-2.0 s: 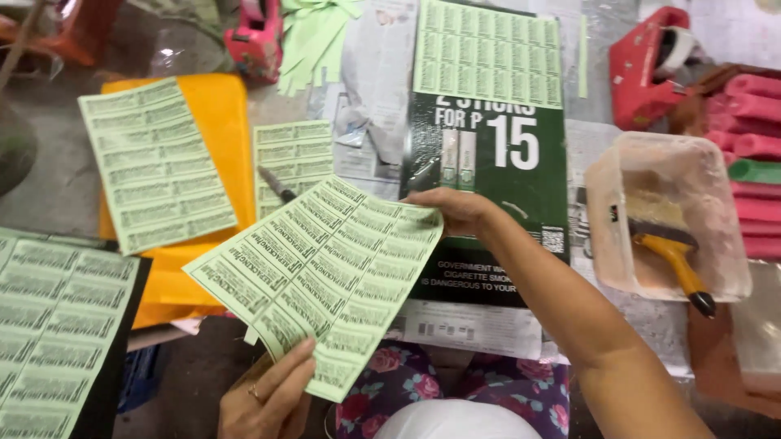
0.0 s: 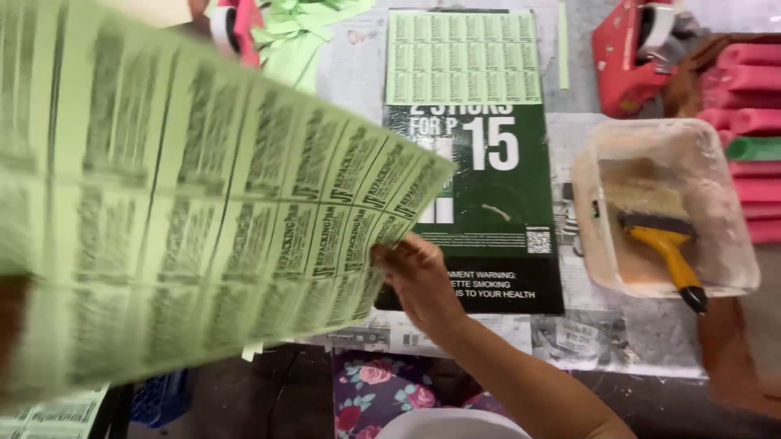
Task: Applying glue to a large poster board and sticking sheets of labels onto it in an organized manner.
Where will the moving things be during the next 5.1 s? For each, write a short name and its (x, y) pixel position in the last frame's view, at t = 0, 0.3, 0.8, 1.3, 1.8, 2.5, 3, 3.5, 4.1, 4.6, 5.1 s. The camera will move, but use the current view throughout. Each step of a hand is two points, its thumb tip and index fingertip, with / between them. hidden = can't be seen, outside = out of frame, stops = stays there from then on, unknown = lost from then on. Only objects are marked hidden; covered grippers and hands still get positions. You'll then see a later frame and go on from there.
wide green label sheet: (195, 207) (381, 202) (469, 149) (464, 154) stops
left hand: (122, 295)/(76, 256) (304, 232)/(286, 206) (393, 163)/(386, 142) (407, 152)/(405, 131) (441, 150)/(424, 122) (442, 148)/(422, 121) (434, 152)/(416, 119) (410, 206)/(405, 155) (358, 293)/(347, 301) (317, 288)/(318, 281) (291, 274)/(292, 271)
right hand: (379, 251)/(376, 241) (476, 182)/(472, 169) (542, 149)/(556, 123) (504, 147)/(517, 113) (470, 140)/(488, 110) (470, 137)/(492, 103) (466, 143)/(482, 117) (454, 155)/(471, 129) (462, 233)/(465, 201) (378, 303)/(367, 286) (345, 308)/(334, 289)

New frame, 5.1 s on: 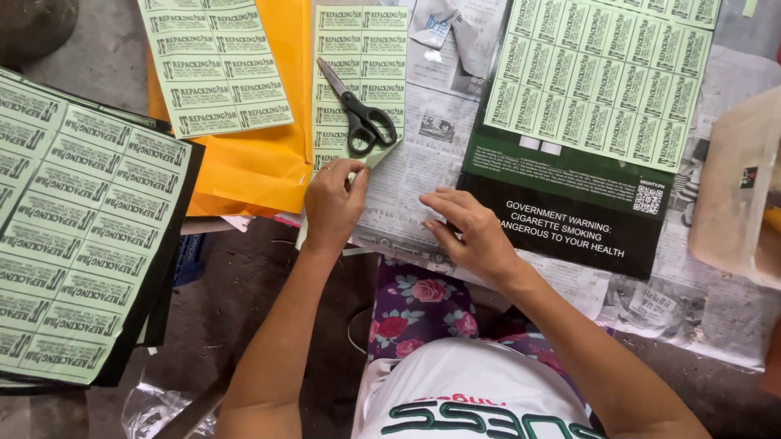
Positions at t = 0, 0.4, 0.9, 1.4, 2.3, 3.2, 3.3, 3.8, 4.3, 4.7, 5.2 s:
narrow green label sheet: (360, 88) (400, 102) (436, 179) (492, 231) (573, 193) stops
left hand: (363, 170)/(364, 167) (341, 109)/(344, 108) (476, 285)/(477, 249) (348, 190)/(400, 194) (487, 161)/(481, 134) (510, 196)/(510, 158) (510, 197)/(511, 159) (509, 199)/(509, 160) (512, 201)/(511, 162) stops
right hand: (428, 222)/(422, 198) (440, 217)/(435, 192) (474, 262)/(466, 234) (563, 267)/(547, 260) (652, 221)/(691, 188) (592, 197)/(620, 171) (589, 185)/(616, 158) (608, 203)/(630, 178) (600, 215)/(624, 189) stops

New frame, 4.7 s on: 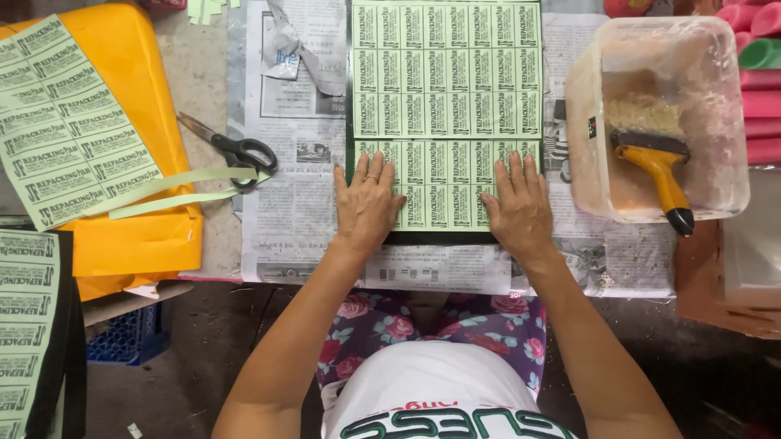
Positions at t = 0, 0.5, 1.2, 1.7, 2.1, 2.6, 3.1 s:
wide green label sheet: (447, 71) (447, 71) (447, 71) (447, 71) (447, 71) (442, 88) (443, 70)
dark green and black poster board: (445, 68) (445, 68) (445, 68) (445, 68) (445, 68) (441, 92) (442, 72)
left hand: (406, 198)/(392, 164) (404, 197)/(393, 164) (391, 167)/(391, 135) (380, 228)/(378, 184) (355, 213)/(362, 178) (328, 241)/(335, 223) (300, 211)/(358, 219)
right hand: (482, 194)/(497, 164) (483, 192)/(497, 162) (499, 156)/(512, 129) (422, 223)/(429, 191) (541, 232)/(539, 213) (547, 236)/(557, 209) (570, 219)/(583, 185)

